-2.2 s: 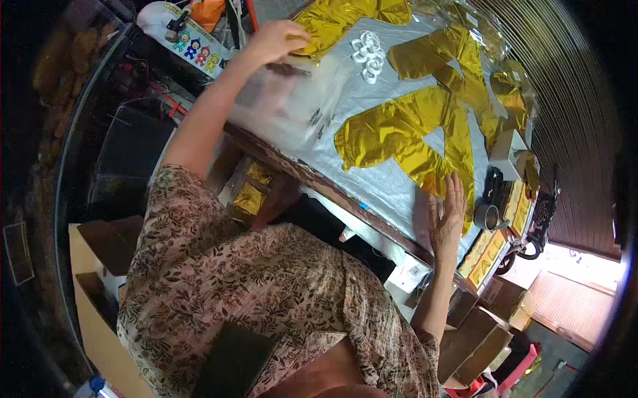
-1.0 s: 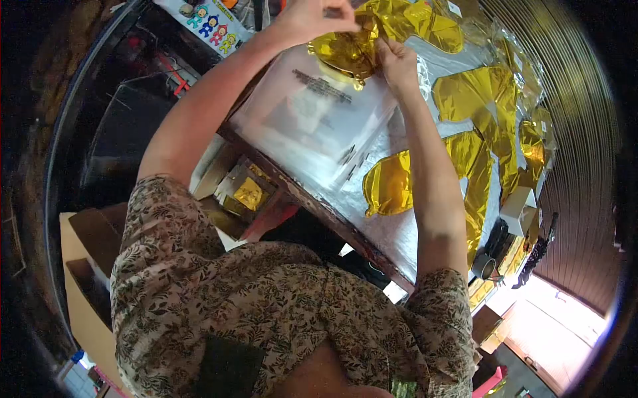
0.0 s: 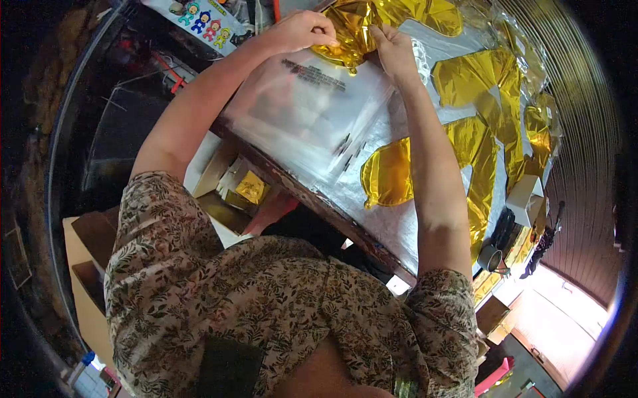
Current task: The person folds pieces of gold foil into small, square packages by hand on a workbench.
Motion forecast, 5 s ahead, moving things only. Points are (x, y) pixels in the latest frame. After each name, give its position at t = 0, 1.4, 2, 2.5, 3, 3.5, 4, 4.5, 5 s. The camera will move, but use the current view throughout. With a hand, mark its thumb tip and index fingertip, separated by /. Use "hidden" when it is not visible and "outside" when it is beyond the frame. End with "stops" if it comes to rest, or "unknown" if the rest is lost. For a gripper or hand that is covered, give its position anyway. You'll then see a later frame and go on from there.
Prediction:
gold foil letter F balloon: (359, 28) (532, 18) (502, 221) (466, 199) (461, 201) (478, 185) (478, 185) (457, 177) (443, 161)
left hand: (334, 44)/(329, 39) (405, 27)/(405, 14) (470, 128)/(477, 170) (417, 167)/(421, 143) (424, 165)/(421, 132) (493, 121)/(498, 105) (511, 110)/(509, 97) (398, 222)/(426, 177) (392, 178)/(411, 139)

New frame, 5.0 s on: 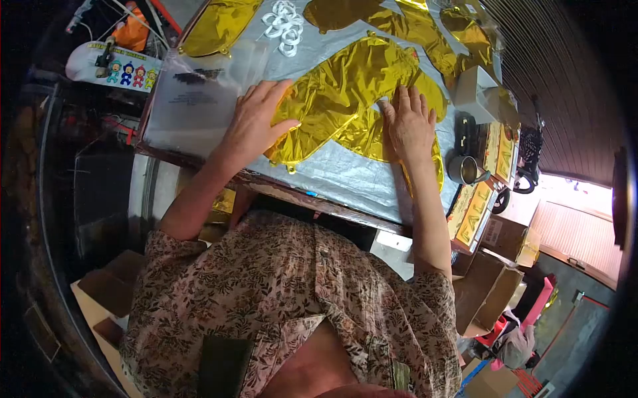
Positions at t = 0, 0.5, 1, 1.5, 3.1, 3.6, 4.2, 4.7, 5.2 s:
gold foil letter F balloon: (344, 88) (341, 84) (328, 115) stops
gold foil letter L balloon: hidden hidden (525, 123) (531, 137) (521, 74) (511, 74) (477, 76) (427, 156) (421, 148)
left hand: (293, 124)/(290, 81) (309, 138)/(302, 92) (355, 131)/(363, 108) (513, 143)/(514, 138) (544, 76)/(537, 72) unknown
right hand: (384, 104)/(404, 87) (383, 101)/(404, 83) (415, 143)/(433, 116) (493, 242)/(502, 230) (495, 103)/(497, 97) unknown

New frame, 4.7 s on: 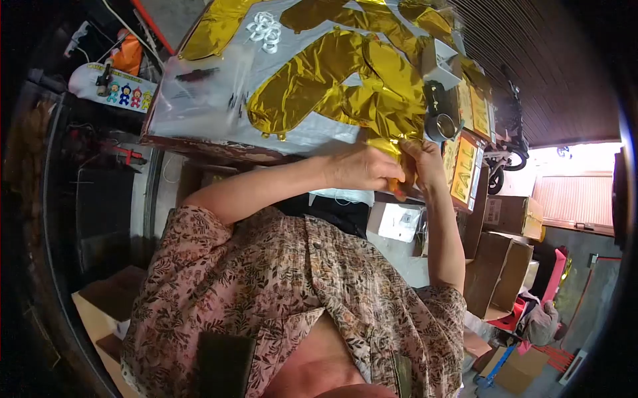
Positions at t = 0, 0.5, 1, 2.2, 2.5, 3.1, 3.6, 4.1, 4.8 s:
gold foil letter A balloon: (344, 102) (344, 102) (344, 102) (344, 102) (344, 102) (344, 102) (352, 108) (353, 109) (332, 108)
gold foil letter F balloon: (314, 72) (314, 72) (314, 72) (314, 72) (314, 72) (314, 72) (310, 98) (313, 94) (301, 104)
gold foil letter L balloon: (394, 99) (391, 102) (388, 96) (390, 109) (391, 116) (392, 112) (394, 115) (397, 116) (360, 106)
left hand: (392, 190)/(398, 180) (350, 67)/(351, 64) (347, 62)/(346, 59) (367, 65)/(370, 55) (374, 65)/(369, 59) (374, 84)/(381, 51) (371, 85)/(380, 56) (370, 87)/(385, 55) (352, 62)/(367, 52)
right hand: (402, 141)/(399, 142) (405, 141)/(406, 145) (402, 133)/(402, 134) (418, 143)/(423, 147) (412, 147)/(434, 143) (412, 144)/(421, 147) (419, 143)/(419, 142) (421, 139)/(415, 127) (358, 100)/(359, 82)

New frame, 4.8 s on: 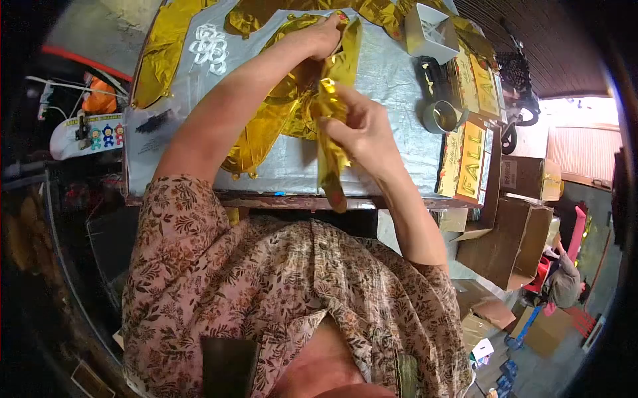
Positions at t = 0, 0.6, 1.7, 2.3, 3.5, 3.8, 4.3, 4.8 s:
gold foil letter A balloon: (311, 107) (313, 111) (307, 115) (299, 136) (302, 124) (305, 131) (291, 111) (303, 119)
left hand: (320, 52)/(336, 34) (324, 47)/(345, 35) (354, 38)/(348, 23) (338, 107)/(340, 90) (305, 113)/(282, 102) (313, 123)/(288, 108) (343, 138)/(343, 131) (341, 83)/(347, 64)
right hand: (322, 123)/(323, 92) (364, 77)/(353, 53) (362, 77)/(352, 55) (349, 74)/(352, 55) (340, 90)/(357, 56) (336, 96)/(356, 55) (336, 99)/(356, 53) (336, 94)/(352, 53)

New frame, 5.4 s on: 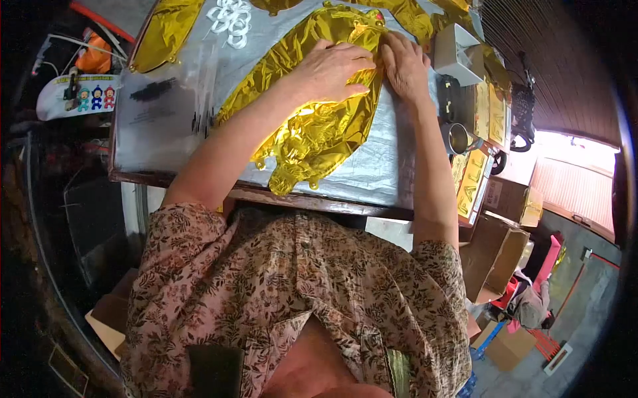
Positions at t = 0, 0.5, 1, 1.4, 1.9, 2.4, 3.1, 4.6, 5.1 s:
gold foil letter A balloon: (324, 111) (322, 117) (319, 116) (316, 112) (314, 104) (312, 99) (307, 102) (315, 107) (319, 103)
left hand: (364, 90)/(371, 66) (366, 90)/(371, 66) (365, 92)/(371, 65) (353, 86)/(365, 55) (301, 52)/(272, 34) (327, 39)/(285, 17) (300, 73)/(287, 27) (297, 85)/(274, 67) (298, 84)/(286, 61)
right hand: (383, 49)/(386, 33) (375, 85)/(401, 60) (381, 109)/(389, 79) (372, 65)/(374, 53) (341, 71)/(343, 53) (338, 72)/(335, 54) (336, 71)/(336, 54) stops

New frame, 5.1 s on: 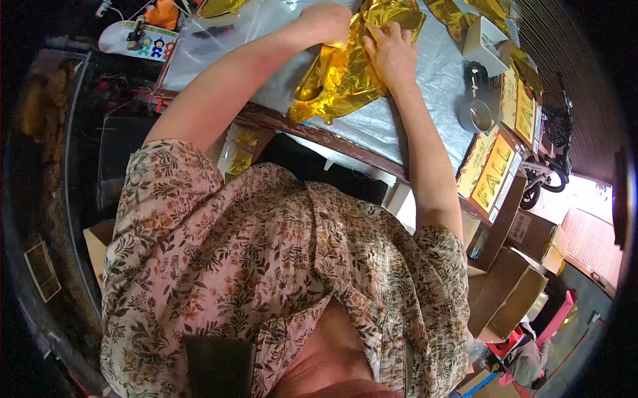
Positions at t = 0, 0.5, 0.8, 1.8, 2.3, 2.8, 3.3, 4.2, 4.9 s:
gold foil letter A balloon: (351, 65) (356, 69) (355, 68) (363, 67) (366, 67) (369, 67) (367, 64) (365, 67) (360, 65)
left hand: (334, 45)/(327, 27) (364, 49)/(357, 30) (364, 49)/(354, 23) (374, 56)/(372, 39) outside (390, 4)/outside outside (375, 17)/(384, 1) unknown
right hand: (365, 39)/(368, 25) (365, 40)/(371, 29) (367, 39)/(372, 23) (385, 27)/(386, 32) (388, 35)/(388, 35) (387, 35)/(390, 38) (379, 38)/(387, 40) (379, 39)/(384, 42) (379, 36)/(379, 26)

